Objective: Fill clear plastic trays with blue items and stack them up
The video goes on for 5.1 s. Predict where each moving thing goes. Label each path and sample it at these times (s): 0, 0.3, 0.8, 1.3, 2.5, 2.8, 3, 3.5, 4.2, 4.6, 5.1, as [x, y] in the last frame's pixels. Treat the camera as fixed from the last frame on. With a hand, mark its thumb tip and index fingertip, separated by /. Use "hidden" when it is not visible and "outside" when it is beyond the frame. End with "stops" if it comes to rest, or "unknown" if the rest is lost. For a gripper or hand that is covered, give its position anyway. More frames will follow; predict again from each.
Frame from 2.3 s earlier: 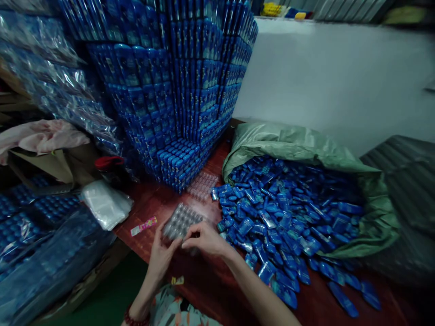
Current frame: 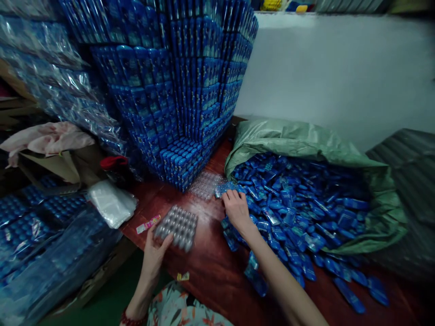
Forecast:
stack of clear plastic trays: [177, 227] [181, 227] [185, 225] [150, 236] [159, 244] [164, 239] [170, 237] [161, 235] [149, 236] [158, 234] [153, 235]
clear plastic tray: hidden hidden hidden hidden [201, 230] [209, 218] [203, 223] stops
left hand: [170, 232]/[160, 220] [177, 233]/[165, 219] [183, 237]/[171, 220] [141, 240]/[129, 231] [161, 248]/[150, 227] [162, 239]/[151, 222] [168, 243]/[155, 223] [165, 247]/[151, 224] [146, 238]/[130, 223] [163, 245]/[147, 227] [156, 247]/[139, 226]
right hand: [227, 199]/[224, 200] [197, 234]/[195, 225] [189, 238]/[186, 244] [188, 225]/[187, 227] [209, 253]/[201, 253] [208, 232]/[205, 232] [179, 254]/[179, 244] [168, 254]/[168, 258] [197, 222]/[193, 223] [161, 262]/[162, 260] [181, 238]/[173, 243]

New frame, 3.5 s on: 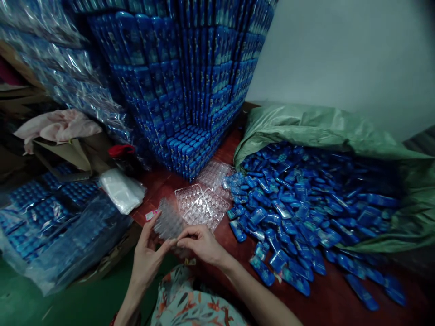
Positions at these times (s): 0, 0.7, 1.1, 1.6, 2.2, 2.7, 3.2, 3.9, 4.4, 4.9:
stack of clear plastic trays: [169, 224] [156, 224] [165, 222] [161, 224] [156, 224] [160, 222] [160, 221] [165, 206] [195, 185] [190, 190]
clear plastic tray: hidden hidden hidden hidden hidden hidden hidden [220, 185] [257, 207] [257, 273]
left hand: [173, 236]/[159, 212] [154, 226]/[139, 211] [171, 233]/[155, 215] [164, 235]/[147, 214] [155, 227]/[139, 210] [164, 231]/[146, 212] [169, 239]/[152, 214] [150, 216]/[138, 201] [182, 181]/[178, 176] [202, 210]/[202, 199]
right hand: [176, 242]/[176, 245] [204, 212]/[200, 213] [169, 249]/[170, 248] [189, 227]/[181, 232] [218, 181]/[208, 180] [166, 238]/[165, 236] [167, 248]/[165, 244] [242, 197]/[240, 189] [285, 221]/[289, 211] outside/[251, 305]

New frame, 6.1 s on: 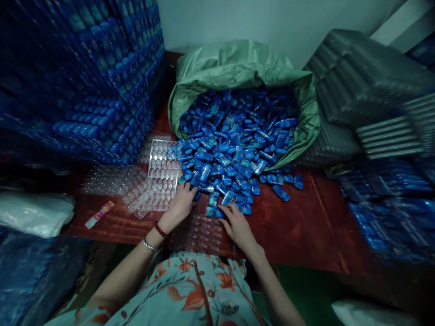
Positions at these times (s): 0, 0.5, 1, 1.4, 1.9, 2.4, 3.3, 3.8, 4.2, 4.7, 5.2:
small blue packaged item: [195, 194] [191, 190] [195, 207] [195, 213] [197, 216] [205, 212] [221, 205] stops
small blue packaged item: [214, 212] [213, 213] [213, 212] [218, 208] [210, 216] [217, 213] [230, 207] stops
small blue packaged item: hidden hidden hidden hidden hidden hidden [207, 185] [189, 228] [198, 218] [205, 217] [212, 211]
small blue packaged item: hidden hidden hidden hidden hidden hidden [232, 199] [220, 220] [211, 218] [217, 219] [229, 213]
left hand: [192, 198]/[198, 190] [188, 195]/[195, 189] [190, 208]/[193, 203] [182, 217]/[193, 212] [181, 223]/[192, 218] [194, 216]/[203, 211] [206, 185]/[208, 184] [187, 230]/[186, 228] [191, 222]/[198, 219] [204, 226]/[210, 223] [205, 203]/[210, 194]
right hand: [222, 217]/[217, 206] [216, 214]/[216, 209] [228, 220]/[211, 209] [222, 214]/[219, 206] [217, 223]/[211, 214] [210, 216]/[205, 214] [233, 201]/[232, 196] [224, 225]/[218, 217] [218, 224]/[208, 220] [217, 223]/[210, 216] [241, 207]/[229, 200]

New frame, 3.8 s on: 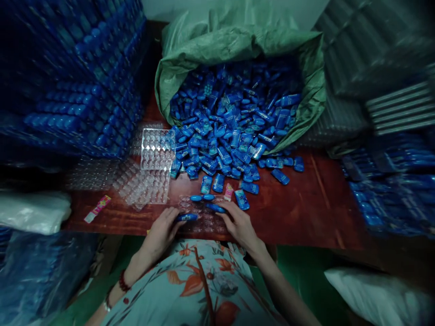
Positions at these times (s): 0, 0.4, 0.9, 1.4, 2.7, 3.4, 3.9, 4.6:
clear plastic tray: [202, 216] [202, 216] [202, 216] [202, 216] [202, 216] [202, 216] [220, 211] [218, 206]
small blue packaged item: [187, 217] [196, 207] [203, 206] [208, 200] [208, 200] [208, 200] [205, 193] [204, 193]
small blue packaged item: [216, 208] [207, 207] [215, 208] [233, 202] stops
small blue packaged item: hidden hidden hidden [193, 174] [205, 208] [206, 206] [209, 212] [210, 210]
small blue packaged item: hidden hidden hidden [241, 189] [225, 211] [225, 210] [222, 207] [223, 200]
left hand: [184, 219]/[184, 217] [189, 211]/[196, 208] [202, 214]/[208, 210] [201, 192]/[206, 182] [201, 211]/[204, 207] [201, 210]/[203, 207] [201, 212]/[211, 207] [196, 197]/[206, 192]
right hand: [221, 213]/[215, 205] [216, 211]/[206, 208] [215, 210]/[208, 203] [239, 193]/[226, 187] [233, 216]/[222, 208] [223, 216]/[218, 203] [215, 215]/[209, 207] [217, 216]/[210, 207]

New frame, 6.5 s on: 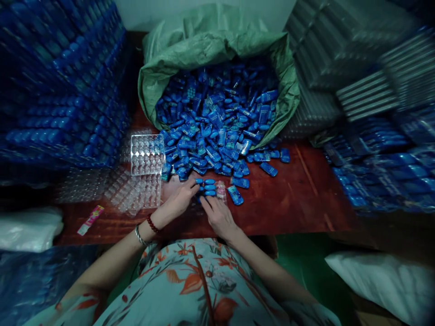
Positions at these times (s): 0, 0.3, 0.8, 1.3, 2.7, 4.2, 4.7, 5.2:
small blue packaged item: hidden hidden hidden [177, 176] [195, 199] stops
small blue packaged item: [235, 195] [235, 195] [235, 195] [231, 193] [211, 200] [208, 201] stops
small blue packaged item: hidden hidden hidden hidden [184, 174] [180, 171] [184, 208] [197, 210]
small blue packaged item: [240, 182] [240, 182] [240, 182] [240, 182] [240, 182] [236, 185] [221, 208] [207, 213]
left hand: [194, 190]/[201, 193] [190, 192]/[200, 188] [189, 193]/[200, 189] [183, 191]/[190, 179] [189, 203]/[198, 198] [187, 174]/[182, 161] [186, 211]/[181, 204] [193, 216]/[200, 211]
right hand: [207, 206]/[199, 197] [198, 198]/[195, 195] [199, 195]/[196, 192] [228, 192]/[225, 188] [215, 206]/[210, 203] [242, 190]/[239, 183] [231, 212]/[223, 206] [214, 220]/[210, 218]

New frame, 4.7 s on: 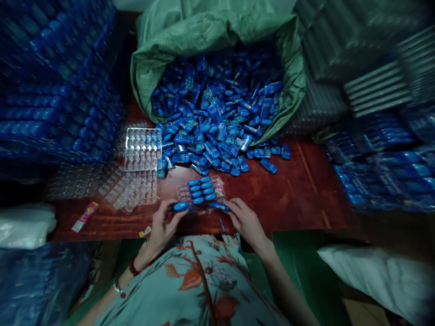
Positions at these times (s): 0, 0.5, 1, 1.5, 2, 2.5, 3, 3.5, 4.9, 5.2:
small blue packaged item: [181, 206] [194, 209] [193, 203] stops
small blue packaged item: [219, 206] [205, 211] [203, 206] stops
small blue packaged item: hidden hidden hidden [175, 159] [172, 185] [187, 215] [188, 218] [194, 219] [195, 209] [195, 209]
small blue packaged item: hidden hidden hidden [233, 161] [233, 190] [206, 216] [209, 218] [207, 216] [208, 208] [208, 208]
small blue packaged item: hidden hidden hidden hidden hidden hidden hidden hidden [180, 161] [180, 171]
small blue packaged item: hidden hidden hidden hidden hidden hidden hidden hidden [229, 164] [236, 171]
left hand: [183, 209]/[178, 202] [190, 214]/[198, 209] [181, 206]/[195, 199] [178, 169]/[182, 160] [173, 187]/[177, 181] [179, 220]/[186, 216] [181, 224]/[188, 216] [185, 221]/[194, 214] [183, 169]/[186, 161] [179, 174]/[179, 170]
right hand: [230, 210]/[221, 204] [212, 218]/[207, 216] [209, 211]/[201, 203] [230, 164]/[231, 153] [234, 193]/[234, 185] [217, 223]/[204, 216] [217, 228]/[207, 222] [214, 219]/[203, 213] [228, 166]/[230, 158] [232, 171]/[233, 167]

